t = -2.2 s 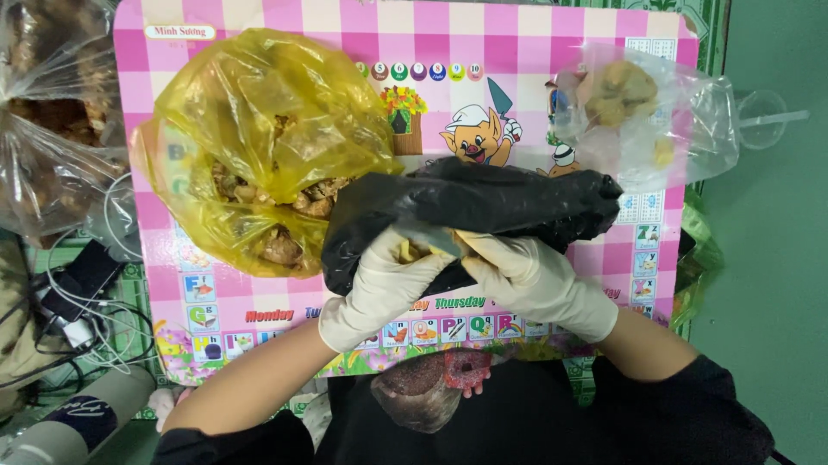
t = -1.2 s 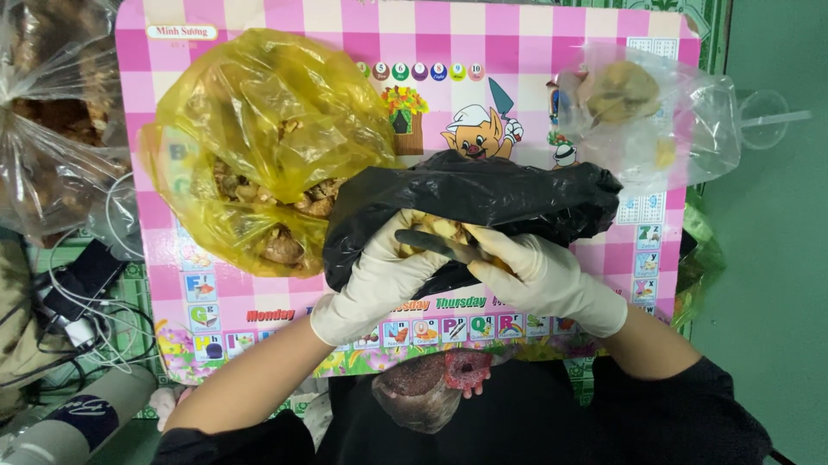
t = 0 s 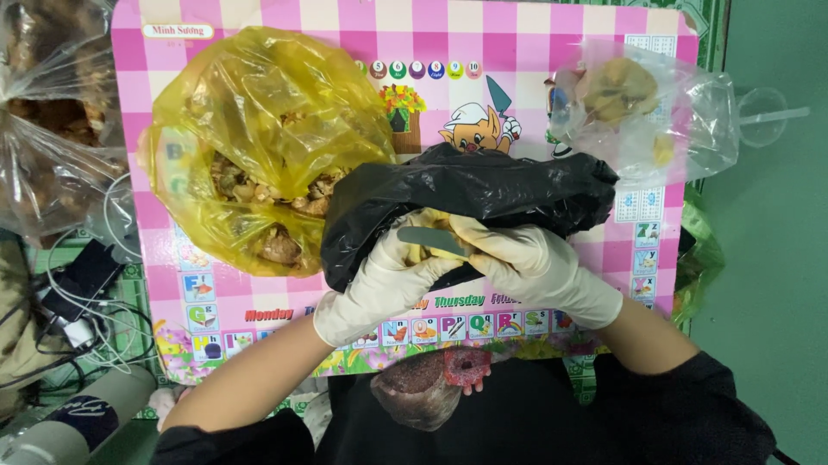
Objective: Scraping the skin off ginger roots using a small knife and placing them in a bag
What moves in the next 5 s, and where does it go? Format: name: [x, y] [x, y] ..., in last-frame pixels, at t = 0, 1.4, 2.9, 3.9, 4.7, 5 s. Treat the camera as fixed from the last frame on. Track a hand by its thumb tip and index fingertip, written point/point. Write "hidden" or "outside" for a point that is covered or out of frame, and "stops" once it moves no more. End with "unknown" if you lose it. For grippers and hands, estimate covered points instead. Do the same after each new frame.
small knife with yellow handle: [474, 251] [472, 258] [471, 255] [477, 238] [483, 236] [465, 245]
left hand: [460, 262]/[457, 237] [449, 252]/[452, 215] [456, 254]/[449, 222] [456, 250]/[444, 231] [454, 256]/[440, 223] [460, 260]/[441, 223]
right hand: [475, 262]/[463, 234] [476, 265]/[464, 220] [477, 269]/[468, 227] [477, 250]/[466, 224] [484, 244]/[463, 233] [477, 257]/[460, 229]

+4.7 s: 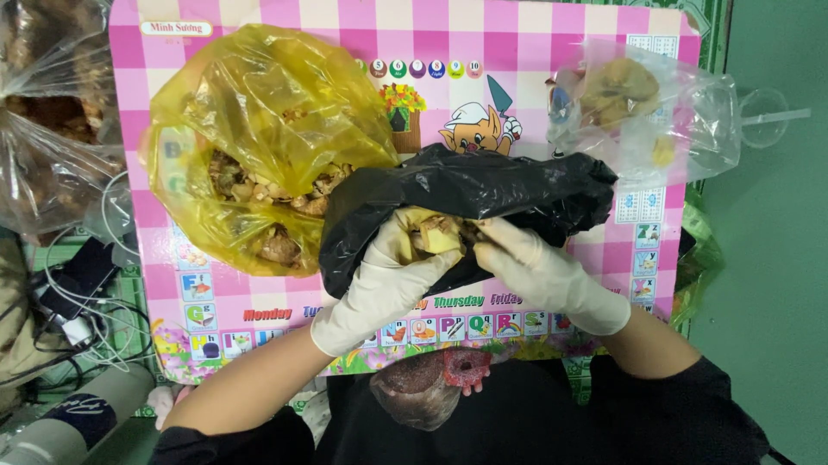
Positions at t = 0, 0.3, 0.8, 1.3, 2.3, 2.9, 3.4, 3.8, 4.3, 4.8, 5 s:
partly peeled ginger root: [433, 236] [430, 242] [432, 240] [434, 240] [432, 243] [433, 241] [430, 252] [443, 257] [442, 259] [438, 263] [435, 264]
small knife with yellow handle: [484, 236] [466, 245] [471, 241] [479, 236] [474, 244] [470, 242] [487, 249] [491, 249] [490, 244] [485, 262] [481, 259]
left hand: [455, 256]/[441, 223] [461, 261]/[441, 223] [455, 253]/[429, 222] [454, 254]/[427, 220] [458, 253]/[430, 226] [453, 243]/[431, 239] [453, 252]/[443, 250] [455, 251]/[461, 255] [440, 229]/[451, 249] [424, 248]/[448, 248] [420, 222]/[440, 252]
right hand: [485, 245]/[464, 233] [478, 257]/[461, 229] [487, 257]/[461, 232] [480, 250]/[461, 225] [485, 261]/[467, 231] [476, 261]/[457, 233] [489, 259]/[465, 245] [493, 262]/[469, 231] [491, 255]/[468, 236] [496, 260]/[461, 243] [489, 269]/[464, 243]

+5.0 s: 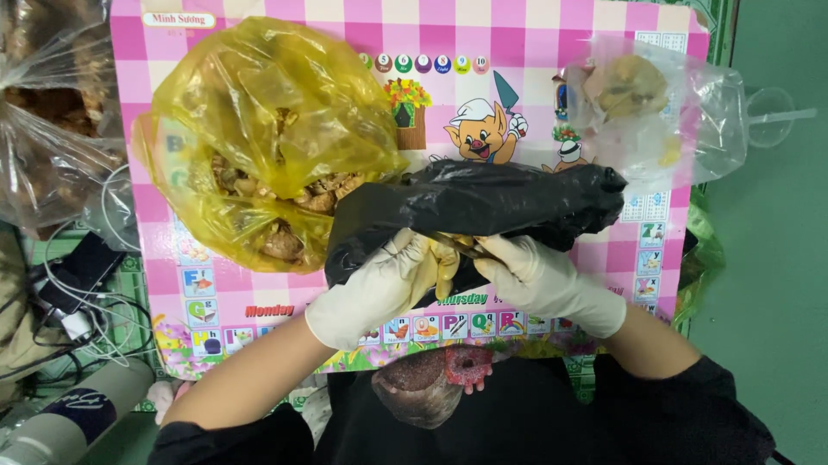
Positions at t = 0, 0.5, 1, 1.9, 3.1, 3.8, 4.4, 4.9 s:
small knife with yellow handle: [483, 257] [482, 246] [474, 265] [464, 262] [466, 255] [467, 251] [485, 238] [471, 252]
left hand: [422, 220]/[442, 250] [432, 240]/[451, 251] [427, 250]/[439, 242] [407, 232]/[419, 222] [408, 227]/[412, 233] [413, 240]/[434, 235] [413, 220]/[430, 234] [423, 238]/[435, 239]
right hand: [491, 267]/[466, 241] [475, 258]/[460, 221] [485, 271]/[461, 267] [465, 279]/[454, 247] [477, 269]/[457, 242] [472, 264]/[463, 235] [482, 250]/[458, 225] [478, 266]/[463, 234]

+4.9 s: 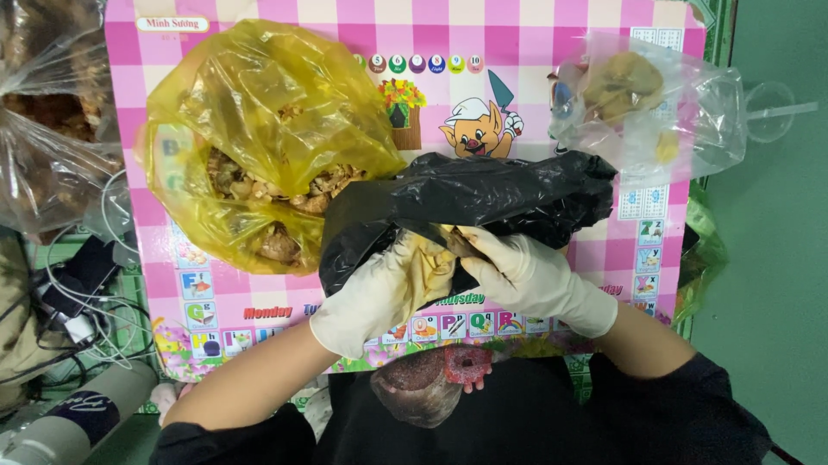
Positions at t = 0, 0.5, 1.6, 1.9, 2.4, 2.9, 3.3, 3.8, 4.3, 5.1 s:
small knife with yellow handle: [467, 253] [469, 248] [464, 252] [480, 239] [489, 235] [473, 265] [472, 259] [469, 265] [469, 262] [490, 242]
left hand: [420, 240]/[431, 241] [416, 232]/[441, 254] [417, 228]/[441, 248] [419, 229]/[443, 248] [438, 253]/[442, 241] [431, 252]/[445, 250] [422, 235]/[439, 260] [419, 240]/[427, 242] [426, 239]/[431, 235] [421, 219]/[439, 246]
right hand: [474, 267]/[460, 236] [478, 263]/[463, 235] [477, 262]/[463, 233] [485, 247]/[475, 225] [491, 252]/[467, 235] [481, 278]/[469, 240] [478, 272]/[461, 240] [484, 280]/[470, 242] [482, 275]/[461, 237] [481, 248]/[461, 224]

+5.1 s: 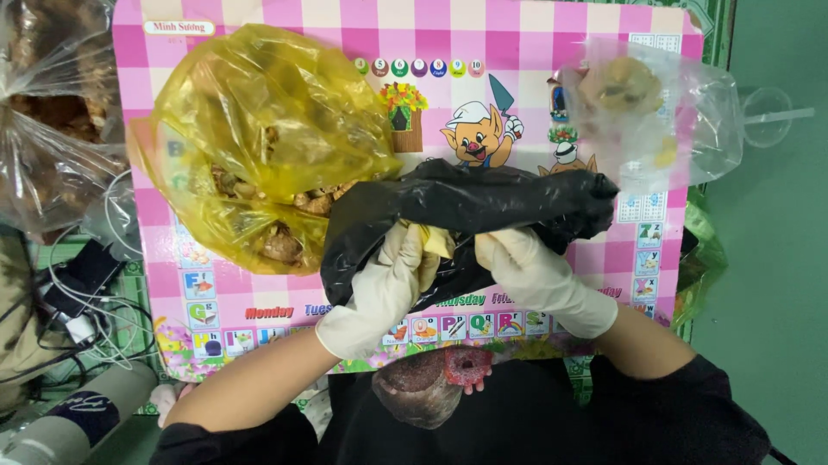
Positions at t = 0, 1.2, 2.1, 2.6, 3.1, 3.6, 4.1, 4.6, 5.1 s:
partly peeled ginger root: [433, 245] [427, 258] [426, 270] [424, 269] [424, 259] [424, 249] [424, 269] [427, 268] [428, 261]
small knife with yellow handle: [492, 242] [494, 256] [465, 263] [464, 260] [503, 258] [495, 263] [466, 261] [465, 256] [491, 261]
left hand: [422, 218]/[440, 245] [429, 242]/[436, 246] [421, 242]/[419, 256] [432, 250]/[408, 270] [427, 243]/[427, 250] [431, 253]/[427, 254] [430, 262]/[423, 265] [437, 263]/[427, 265] [445, 275]/[432, 259]
right hand: [483, 248]/[463, 223] [486, 233]/[492, 270] [478, 280]/[455, 252] [477, 262]/[464, 260] [499, 221]/[511, 269] [486, 227]/[499, 276] [474, 271]/[456, 242] [473, 266]/[461, 239] [489, 245]/[457, 226]

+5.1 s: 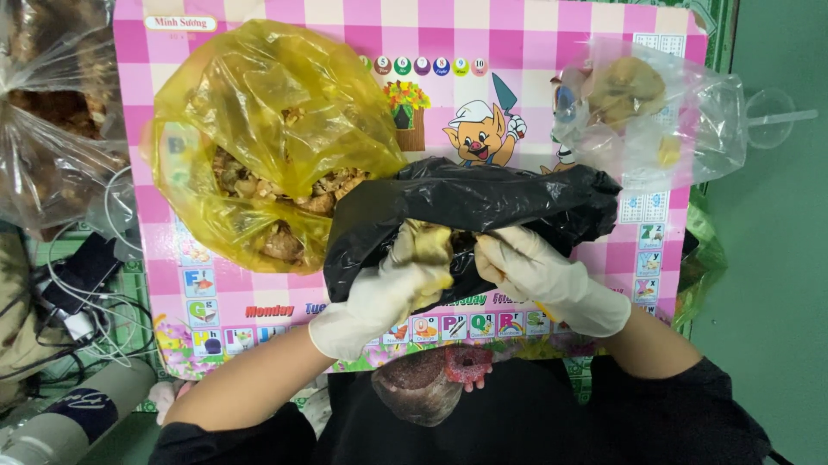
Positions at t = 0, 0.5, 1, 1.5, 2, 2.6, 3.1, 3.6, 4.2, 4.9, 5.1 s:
partly peeled ginger root: [430, 258] [450, 288] [437, 281] [435, 282] [434, 265] [430, 253] [441, 266] [442, 267] [440, 266] [434, 254] [441, 253]
small knife with yellow handle: [493, 260] [488, 278] [493, 272] [507, 268] [509, 261] [512, 261] [508, 262] [509, 262] [511, 262] [484, 252] [488, 249]
left hand: [447, 273]/[434, 257] [465, 306]/[451, 255] [451, 289]/[440, 251] [468, 295]/[448, 247] [449, 265]/[429, 239] [447, 271]/[426, 225] [456, 285]/[442, 245] [460, 279]/[453, 247] [449, 282]/[441, 236] [435, 263]/[442, 244] [466, 273]/[463, 250]
right hand: [491, 243]/[459, 224] [475, 307]/[446, 260] [476, 291]/[452, 221] [507, 258]/[485, 269] [536, 208]/[493, 272] [514, 231]/[505, 267] [514, 237]/[506, 270] [515, 241]/[506, 267] [512, 247]/[506, 268] [487, 265]/[479, 251] [496, 265]/[480, 242]

